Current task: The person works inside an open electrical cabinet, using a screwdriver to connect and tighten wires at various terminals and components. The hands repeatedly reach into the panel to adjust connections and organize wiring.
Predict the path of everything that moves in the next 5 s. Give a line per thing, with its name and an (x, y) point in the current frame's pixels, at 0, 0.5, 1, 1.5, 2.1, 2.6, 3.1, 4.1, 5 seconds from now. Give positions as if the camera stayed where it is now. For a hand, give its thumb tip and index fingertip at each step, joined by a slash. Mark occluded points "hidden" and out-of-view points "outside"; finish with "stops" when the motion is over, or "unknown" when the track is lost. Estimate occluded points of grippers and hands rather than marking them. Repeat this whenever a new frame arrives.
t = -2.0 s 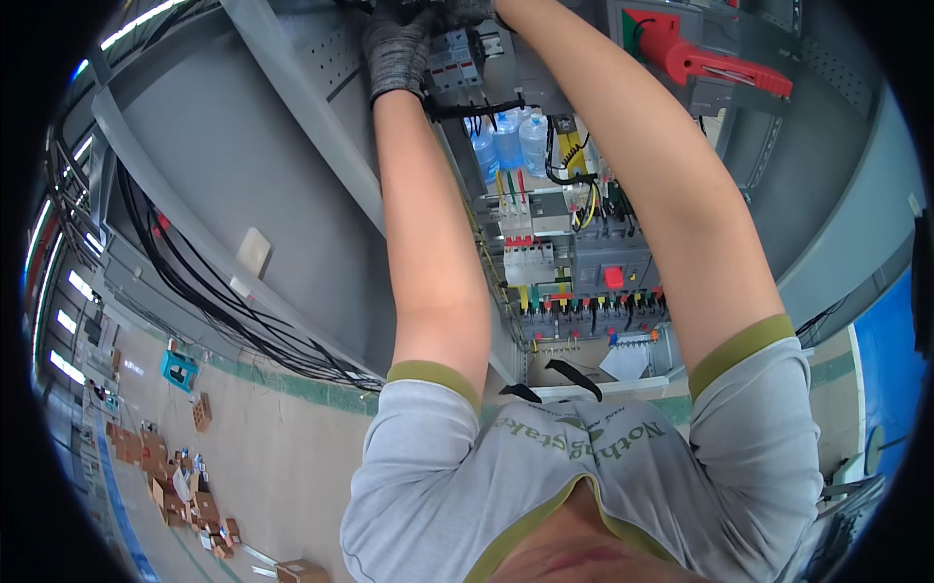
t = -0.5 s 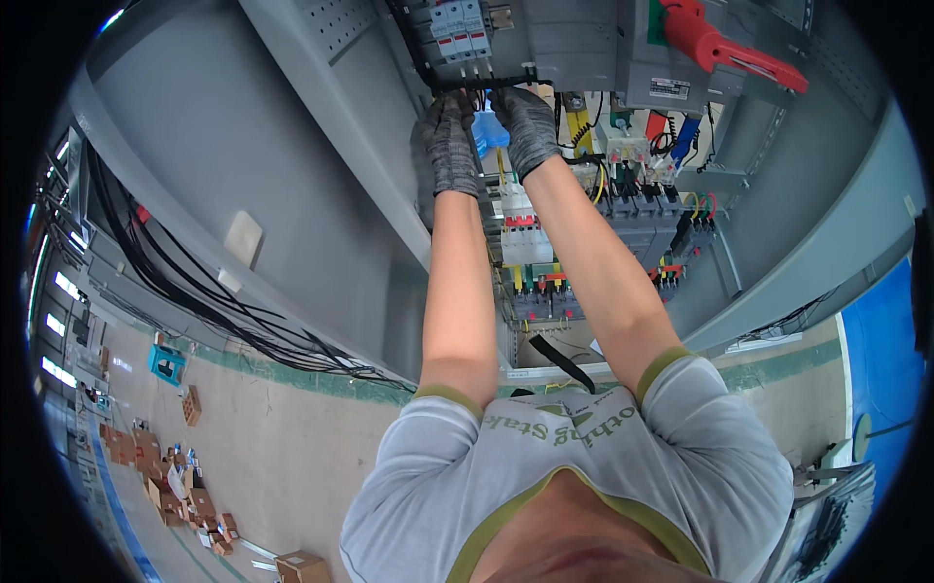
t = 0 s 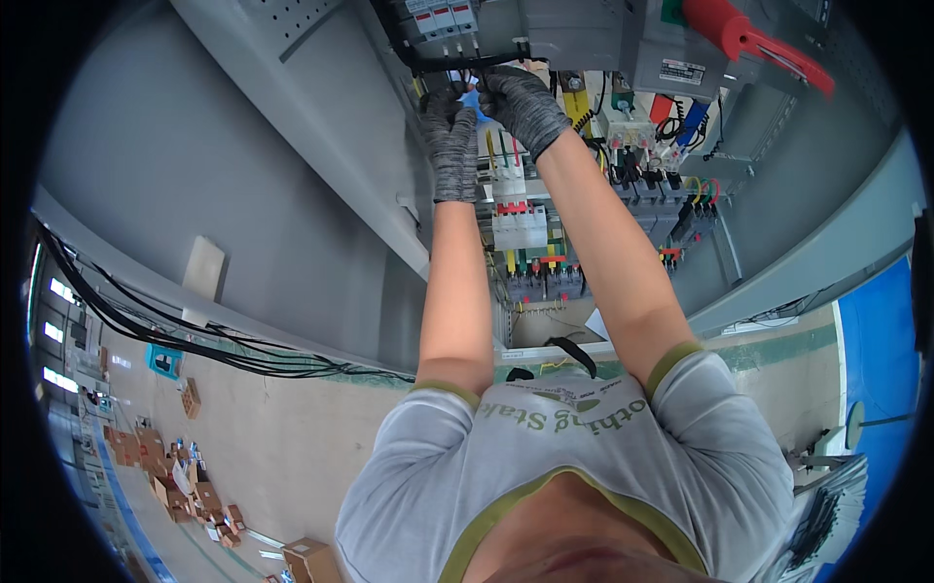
left hand: (466, 106)/(459, 86) (457, 101)/(459, 89) (536, 225)/(519, 199) (649, 402)/(652, 383) (560, 443)/(569, 434) (506, 447)/(517, 443) (551, 454)/(559, 454) (643, 400)/(642, 393) (600, 217)/(603, 203)
right hand: (486, 73)/(481, 72) (496, 84)/(482, 81) (547, 251)/(541, 243) (567, 473)/(553, 472) (474, 536)/(447, 538) (408, 526)/(383, 523) outside (745, 466)/(733, 448) (742, 191)/(742, 179)

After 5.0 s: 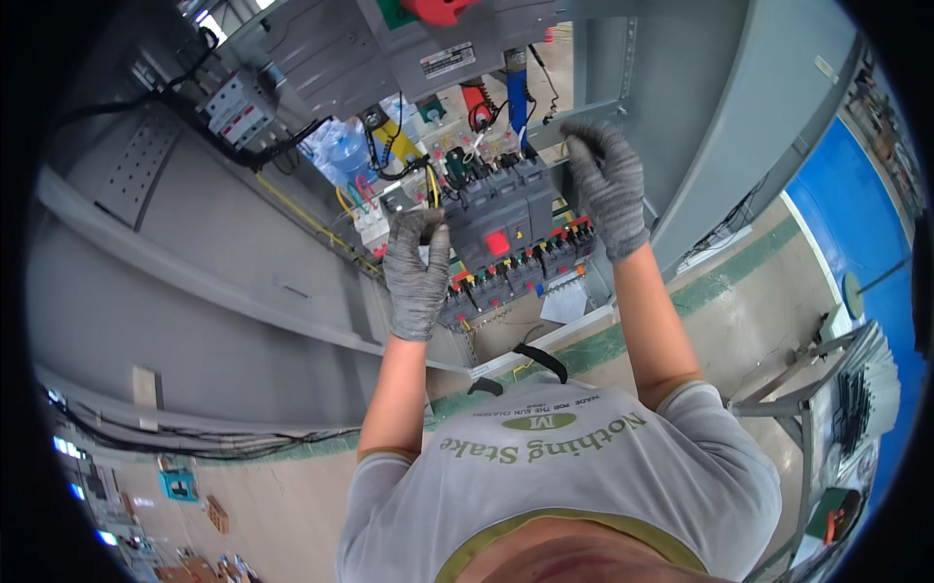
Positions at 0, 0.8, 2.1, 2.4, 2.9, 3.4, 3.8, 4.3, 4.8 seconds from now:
small white wire marker sleeve: hidden (450, 164) (418, 219) (410, 224) (421, 217) (418, 215) (418, 213) (414, 215) hidden
left hand: (441, 232)/(439, 218) (451, 176)/(446, 167) (436, 206)/(419, 201) (428, 211)/(419, 206) (413, 192)/(400, 177) (419, 193)/(403, 174) (442, 200)/(403, 181) (434, 216)/(401, 196) (485, 230)/(468, 200)
right hand: (574, 139)/(571, 126) (503, 163)/(485, 161) (484, 205)/(474, 190) (474, 203)/(465, 183) (463, 200)/(456, 171) (465, 207)/(453, 168) (468, 222)/(462, 198) (485, 220)/(476, 197) (504, 208)/(496, 182)

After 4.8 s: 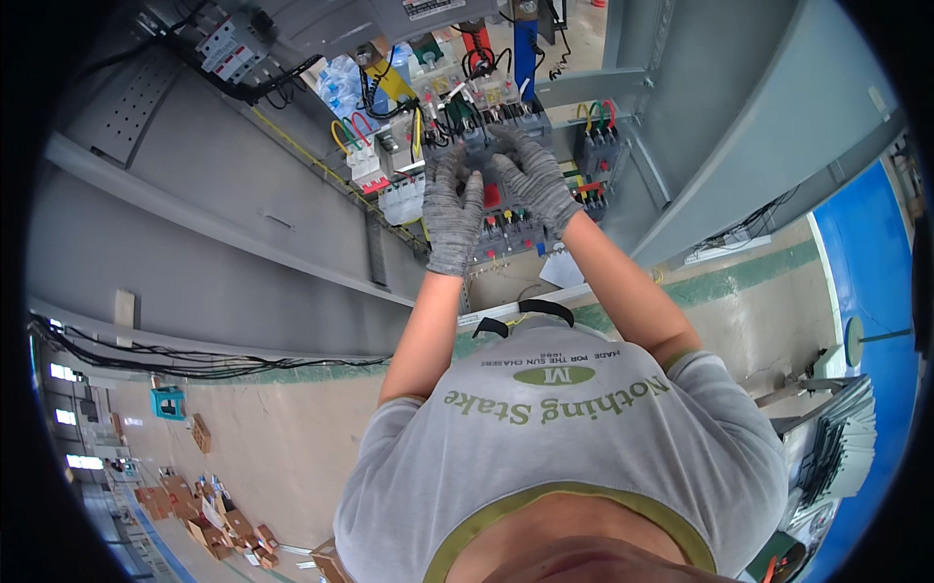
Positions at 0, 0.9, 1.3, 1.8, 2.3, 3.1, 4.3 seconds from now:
left hand: (476, 179)/(462, 147) (515, 159)/(491, 127) (465, 93)/(442, 69) (440, 171)/(421, 159) (405, 148)/(400, 139) (412, 147)/(399, 128) (424, 152)/(432, 152)
right hand: (500, 159)/(495, 131) (552, 134)/(542, 119) (545, 82)/(533, 61) (547, 127)/(533, 111) (487, 167)/(472, 136) (477, 148)/(468, 121) (473, 147)/(465, 143)

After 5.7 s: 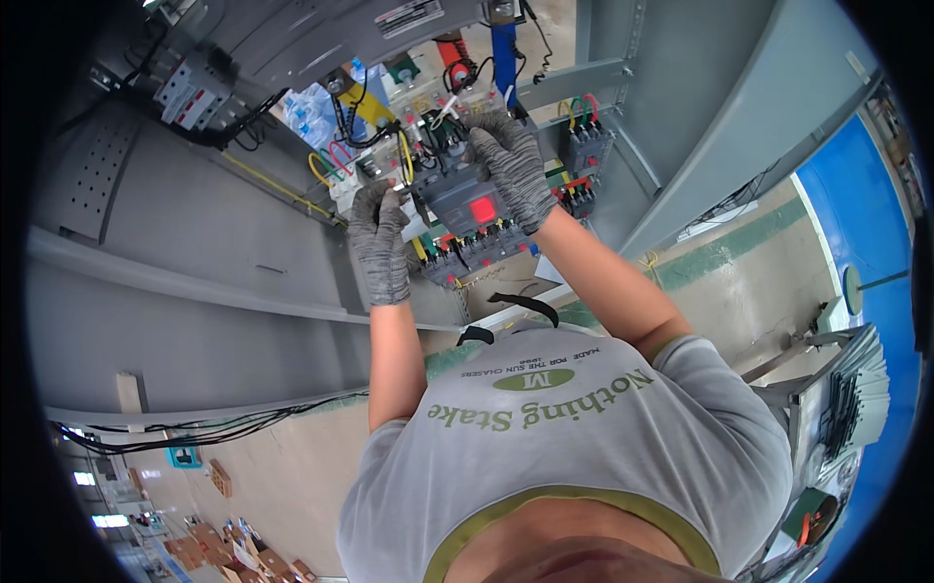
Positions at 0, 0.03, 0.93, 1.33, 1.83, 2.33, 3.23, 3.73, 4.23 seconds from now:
black coiled wire: (546, 44) (546, 44) (546, 44) (546, 44) (546, 44) (546, 44) outside outside hidden
left hand: (393, 193)/(394, 183) (393, 195)/(393, 184) (407, 200)/(407, 191) (428, 194)/(429, 185) (479, 188)/(473, 174) (544, 84)/(518, 38) (483, 19)/(486, 21) (475, 17)/(484, 31) (467, 13)/(483, 22)
right hand: (479, 132)/(471, 125) (480, 133)/(472, 126) (499, 72)/(490, 75) (537, 82)/(525, 79) (520, 99)/(510, 103) (578, 36)/(569, 29) (498, 13)/(488, 33) (523, 7)/(502, 19) (491, 2)/(477, 17)

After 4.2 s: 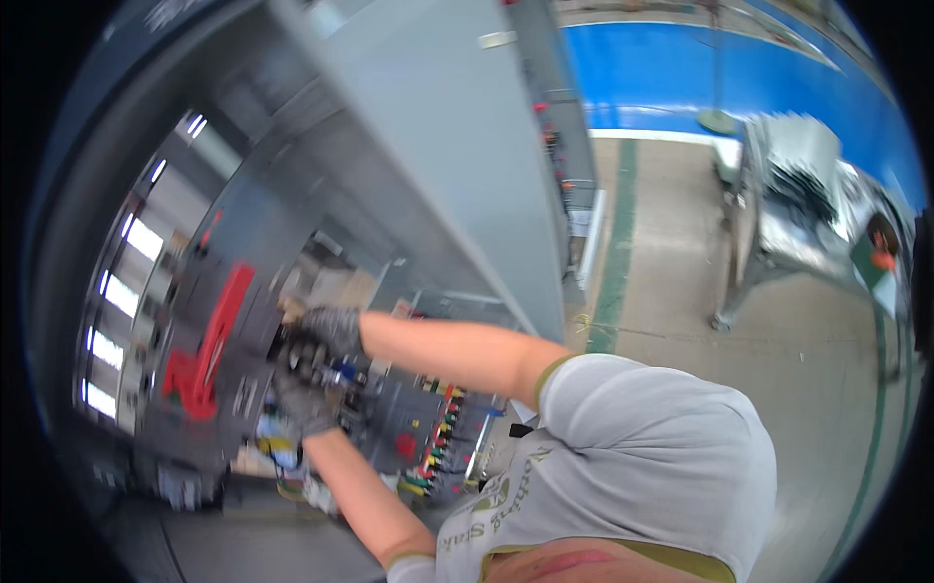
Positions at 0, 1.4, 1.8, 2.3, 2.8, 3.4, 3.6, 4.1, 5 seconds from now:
left hand: (278, 346)/(292, 341) (301, 342)/(316, 331) (311, 333)/(311, 339) (313, 337)/(311, 341) (312, 337)/(309, 341) (313, 340)/(310, 340) (310, 338)/(310, 334) (310, 340)/(311, 342) (309, 340)/(311, 341)
right hand: (283, 326)/(286, 342) (279, 297)/(286, 306) (316, 298)/(314, 315) (309, 304)/(309, 313) (310, 312)/(312, 330) (312, 296)/(315, 325) (306, 294)/(304, 327) (330, 280)/(316, 303) (315, 295)/(313, 323)

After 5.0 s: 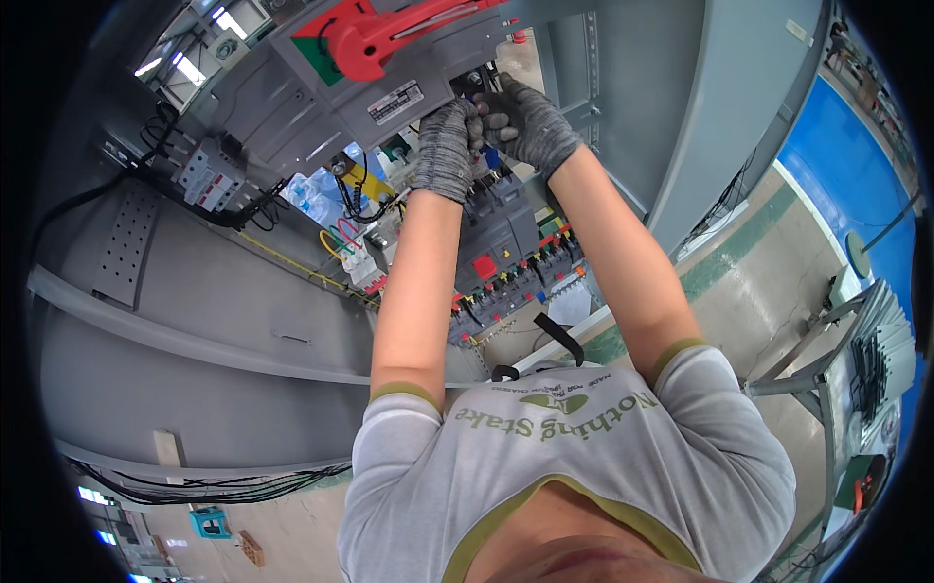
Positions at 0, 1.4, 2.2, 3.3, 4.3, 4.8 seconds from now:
black coiled wire: (493, 80) (514, 107) stops
left hand: (472, 106)/(473, 109) (459, 101)/(463, 118) (460, 101)/(472, 130) (464, 102)/(474, 127) (471, 87)/(477, 102) (469, 99)/(477, 113)
right hand: (509, 71)/(486, 94) (527, 198)/(500, 184) (512, 198)/(497, 174) (518, 194)/(508, 180) (521, 198)/(508, 175) (539, 156)/(535, 157)

